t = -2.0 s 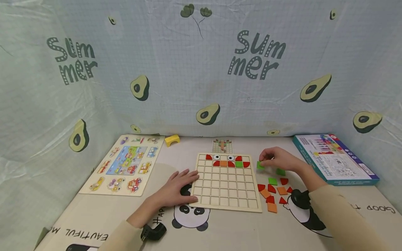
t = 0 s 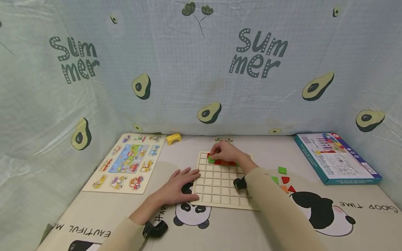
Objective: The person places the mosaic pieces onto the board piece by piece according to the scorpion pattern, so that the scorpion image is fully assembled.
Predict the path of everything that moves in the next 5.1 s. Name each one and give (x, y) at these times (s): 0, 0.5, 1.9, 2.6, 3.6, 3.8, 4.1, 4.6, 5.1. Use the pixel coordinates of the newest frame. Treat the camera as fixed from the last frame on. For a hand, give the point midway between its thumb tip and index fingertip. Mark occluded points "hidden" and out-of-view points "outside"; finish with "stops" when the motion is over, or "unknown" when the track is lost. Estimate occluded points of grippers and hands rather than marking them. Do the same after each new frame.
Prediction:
right hand: (208, 158) (207, 159) (221, 157) (238, 161) (263, 176) (267, 178) (269, 180) (267, 180) (259, 185)

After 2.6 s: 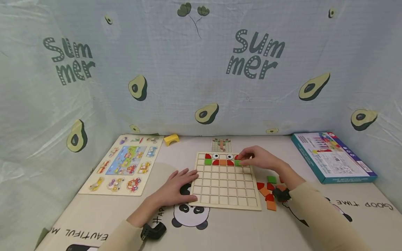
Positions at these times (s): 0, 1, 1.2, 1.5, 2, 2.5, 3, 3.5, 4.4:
red quarter-circle tile: (260, 185) (260, 185) (260, 185) (260, 185) (260, 185) (260, 185) (260, 185) (259, 184) (242, 174)
right hand: (236, 162) (261, 176) (264, 178) (267, 180) (265, 180) (256, 185) (256, 187) (255, 184) (236, 173)

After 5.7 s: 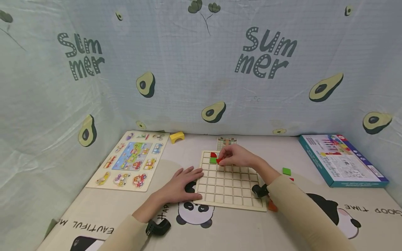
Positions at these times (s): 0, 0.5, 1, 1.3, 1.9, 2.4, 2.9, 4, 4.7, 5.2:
red quarter-circle tile: (219, 161) (209, 157) (207, 157) (205, 158) stops
right hand: (217, 163) (207, 158) (204, 157) (203, 158) (203, 160) (204, 160) (204, 159) (217, 157) (241, 160) (256, 164)

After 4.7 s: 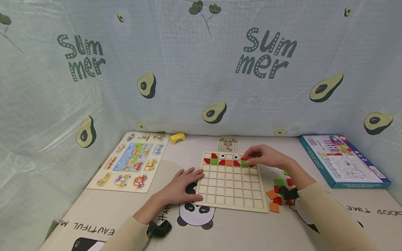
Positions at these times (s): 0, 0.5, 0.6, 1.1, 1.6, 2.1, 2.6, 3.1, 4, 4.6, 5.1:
right hand: (242, 161) (257, 164) (260, 166) (271, 169) (274, 167) (274, 173) (275, 179) (283, 180) (285, 182) (283, 185) (284, 191)

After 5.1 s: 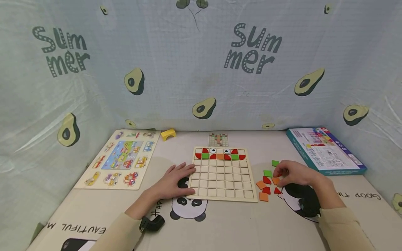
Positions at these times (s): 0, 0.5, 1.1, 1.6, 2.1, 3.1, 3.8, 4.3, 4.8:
green square tile: (268, 173) (268, 173) (267, 173) (268, 173) (260, 167) (217, 160) (213, 163) stops
right hand: (272, 182) (272, 175) (264, 173) (265, 172) (256, 165) (214, 158) (210, 162) (210, 162) (220, 156)

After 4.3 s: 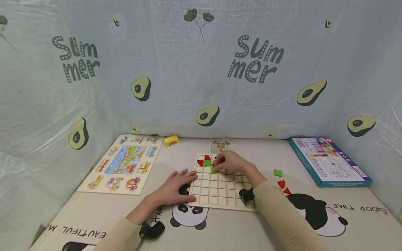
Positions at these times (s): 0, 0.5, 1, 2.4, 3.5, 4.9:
orange square tile: (263, 193) (263, 193) (263, 193) (262, 193) (263, 191) (227, 166)
right hand: (212, 168) (222, 163) (239, 161) (257, 194) (258, 189) (225, 166)

